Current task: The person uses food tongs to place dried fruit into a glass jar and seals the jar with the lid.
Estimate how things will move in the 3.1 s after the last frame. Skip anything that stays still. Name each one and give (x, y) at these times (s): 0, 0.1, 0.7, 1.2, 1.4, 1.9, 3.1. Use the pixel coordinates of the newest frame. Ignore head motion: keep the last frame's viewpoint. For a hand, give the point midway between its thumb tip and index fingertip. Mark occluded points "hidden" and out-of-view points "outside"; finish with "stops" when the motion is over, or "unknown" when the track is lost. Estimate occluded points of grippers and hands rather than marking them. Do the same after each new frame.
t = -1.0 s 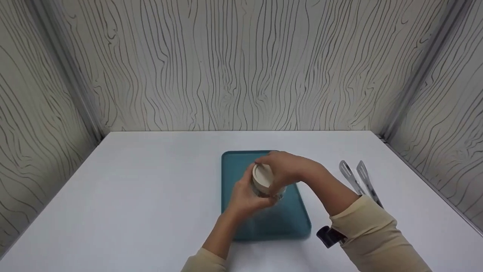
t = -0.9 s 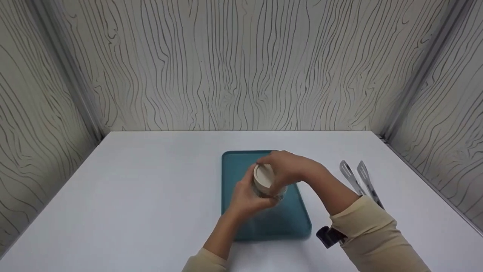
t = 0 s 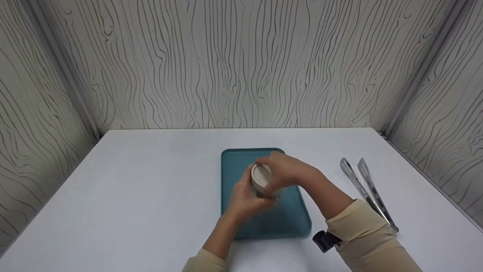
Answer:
glass jar: (263, 192) (261, 191) (244, 179) (207, 172) (199, 173) (188, 177) (192, 188)
round cream jar lid: (263, 176) (261, 176) (242, 162) (203, 157) (195, 159) (183, 167) (189, 176)
left hand: (273, 186) (271, 184) (249, 174) (212, 168) (204, 170) (192, 177) (196, 186)
right hand: (265, 184) (263, 180) (274, 152) (315, 157) (322, 165) (329, 187) (325, 201)

